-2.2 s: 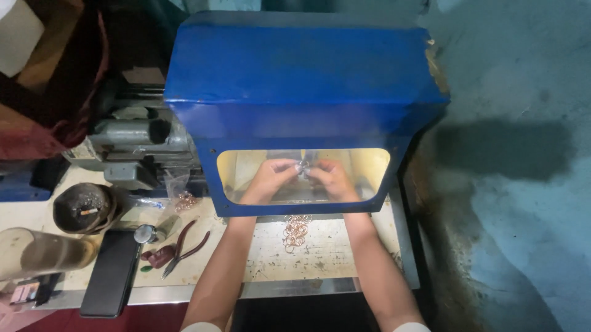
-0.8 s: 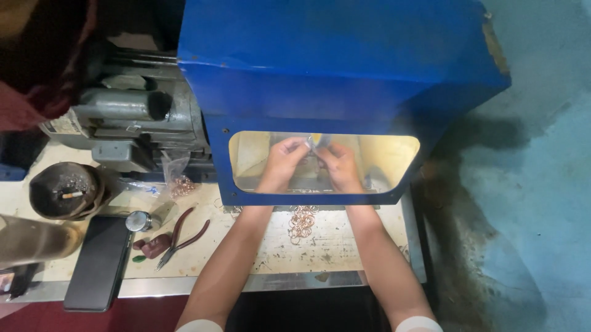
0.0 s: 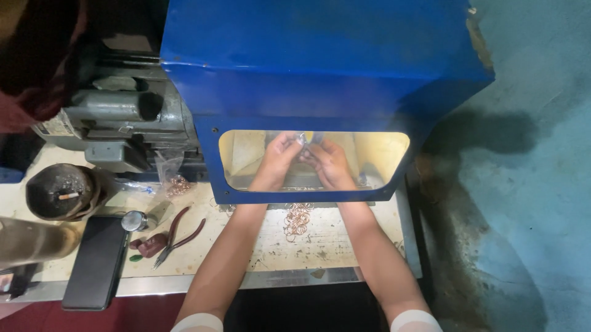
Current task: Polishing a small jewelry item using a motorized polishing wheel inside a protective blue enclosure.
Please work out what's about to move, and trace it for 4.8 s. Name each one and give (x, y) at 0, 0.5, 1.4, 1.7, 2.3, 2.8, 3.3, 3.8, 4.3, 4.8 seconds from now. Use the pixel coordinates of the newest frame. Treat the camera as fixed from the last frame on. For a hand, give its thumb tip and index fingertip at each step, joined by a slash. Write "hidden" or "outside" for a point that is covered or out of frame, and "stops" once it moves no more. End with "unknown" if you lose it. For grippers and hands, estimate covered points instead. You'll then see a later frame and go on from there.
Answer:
small metal ring: (303, 141) (308, 150) (306, 146) (308, 149) (306, 145) (307, 148) (308, 147) (306, 147) (287, 137) (291, 138)
dark polishing compound piece: hidden hidden hidden hidden hidden hidden hidden hidden (304, 177) (325, 139)
left hand: (304, 140)/(304, 137) (307, 145)/(309, 141) (306, 142)/(308, 138) (310, 148)/(310, 143) (307, 144)/(308, 141) (305, 146)/(309, 143) (309, 145)/(312, 142) (306, 143)/(308, 143) (288, 134)/(287, 132) (285, 132)/(281, 131)
right hand: (306, 143)/(308, 142) (309, 152)/(313, 151) (305, 146)/(309, 149) (311, 149)/(313, 149) (304, 145)/(306, 148) (304, 149)/(308, 149) (309, 145)/(311, 147) (306, 149)/(309, 151) (288, 192)/(292, 182) (302, 154)/(318, 135)

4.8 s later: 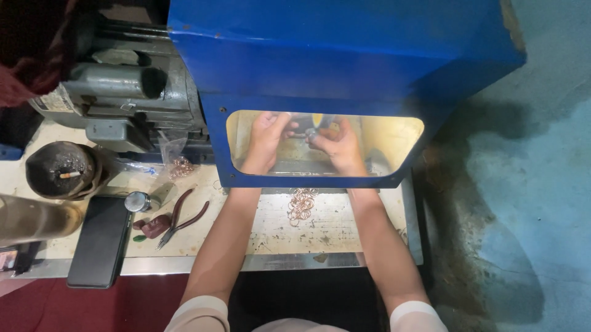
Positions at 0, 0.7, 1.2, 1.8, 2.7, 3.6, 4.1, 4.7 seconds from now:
small metal ring: (298, 120) (303, 123) (313, 131) (312, 129) (314, 134) (315, 129) (314, 128) (312, 126)
dark polishing compound piece: (332, 123) (312, 157) hidden hidden hidden hidden hidden hidden
left hand: (292, 114)/(287, 113) (307, 120)/(301, 114) (314, 129)/(311, 120) (314, 126)/(312, 120) (316, 134)/(313, 128) (315, 129)/(315, 124) (313, 124)/(314, 122) (312, 123)/(313, 122)
right hand: (308, 137)/(325, 118) (293, 168)/(294, 160) (312, 135)/(314, 136) (316, 131)/(316, 132) (315, 137)/(318, 138) (315, 133)/(317, 130) (319, 130)/(321, 127) (313, 129)/(316, 127)

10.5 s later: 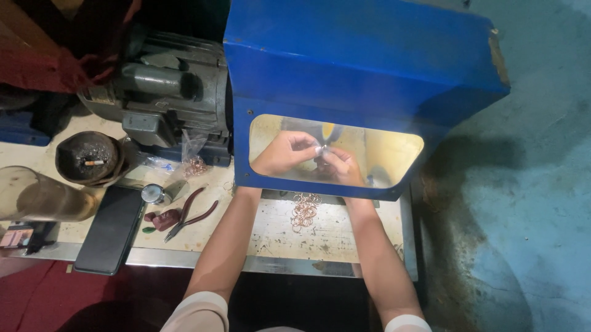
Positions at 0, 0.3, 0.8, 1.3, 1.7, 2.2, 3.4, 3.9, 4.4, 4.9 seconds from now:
small metal ring: (322, 149) (320, 140) (320, 137) (302, 216) (324, 275) (323, 279) (335, 213) (332, 209) stops
left hand: (323, 149)/(325, 147) (322, 138)/(323, 137) (320, 135)/(321, 133) (298, 220)/(299, 219) (314, 286)/(315, 277) (314, 292)/(314, 281) (244, 222)/(253, 222) outside outside (0, 310)/outside
right hand: (321, 151)/(318, 151) (319, 143)/(321, 152) (320, 141)/(322, 149) (303, 223)/(302, 213) (321, 276)/(324, 265) (322, 279)/(321, 273) (334, 217)/(336, 216) (342, 210)/(338, 210) (337, 202)/(339, 200) (344, 204)/(343, 206)

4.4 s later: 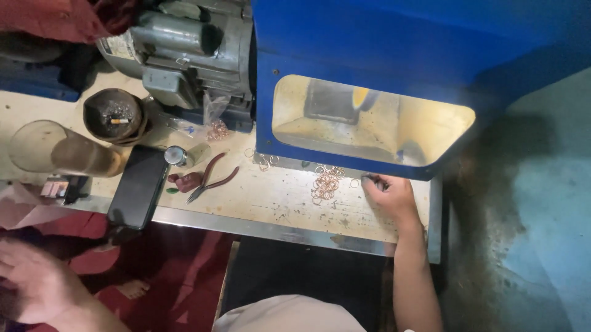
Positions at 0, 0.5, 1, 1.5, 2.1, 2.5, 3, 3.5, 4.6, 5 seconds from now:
small gold jewelry pieces: hidden hidden (97, 254) (268, 184) (319, 136) (343, 122) (346, 119) (349, 120) (335, 107) (348, 121)
left hand: outside (44, 256)/(23, 232) (39, 247)/(34, 226) (259, 154)/(277, 143) (306, 98)/(326, 101) (340, 109)/(343, 109) (347, 118)/(345, 108) (348, 120)/(349, 112) (337, 107)/(337, 99) (346, 117)/(348, 110)
right hand: (362, 180)/(364, 178) (370, 184)/(368, 185) (369, 184)/(367, 187) (372, 190)/(374, 197) (322, 140)/(321, 135) (342, 124)/(339, 125) (352, 116)/(350, 118) (349, 125)/(355, 118) (347, 127)/(375, 98) (349, 124)/(351, 119)

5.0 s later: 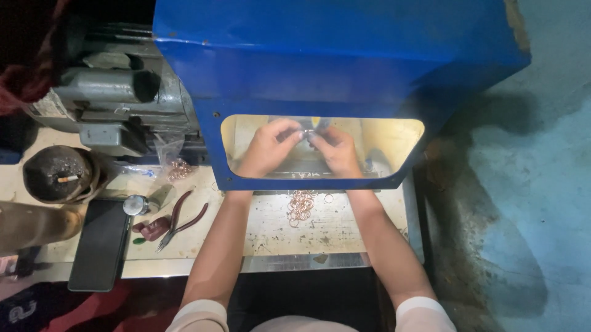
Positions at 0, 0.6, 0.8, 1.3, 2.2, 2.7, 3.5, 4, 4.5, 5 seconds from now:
small gold jewelry pieces: (307, 134) (309, 134) (309, 130) (310, 128) (311, 139) (309, 132) (310, 126) (310, 127) (314, 144) (315, 144)
left hand: (303, 132)/(304, 125) (307, 137)/(306, 131) (308, 132)/(309, 126) (308, 130)/(309, 123) (308, 147)/(311, 142) (308, 134)/(310, 129) (309, 128)/(311, 122) (308, 128)/(312, 122) (310, 150)/(313, 146) (310, 152)/(313, 148)
right hand: (310, 136)/(311, 131) (308, 135)/(308, 134) (311, 131)/(309, 130) (310, 131)/(308, 128) (309, 139)/(307, 139) (310, 131)/(311, 137) (313, 130)/(310, 132) (312, 130)/(311, 133) (314, 144)/(312, 145) (315, 143)/(312, 145)

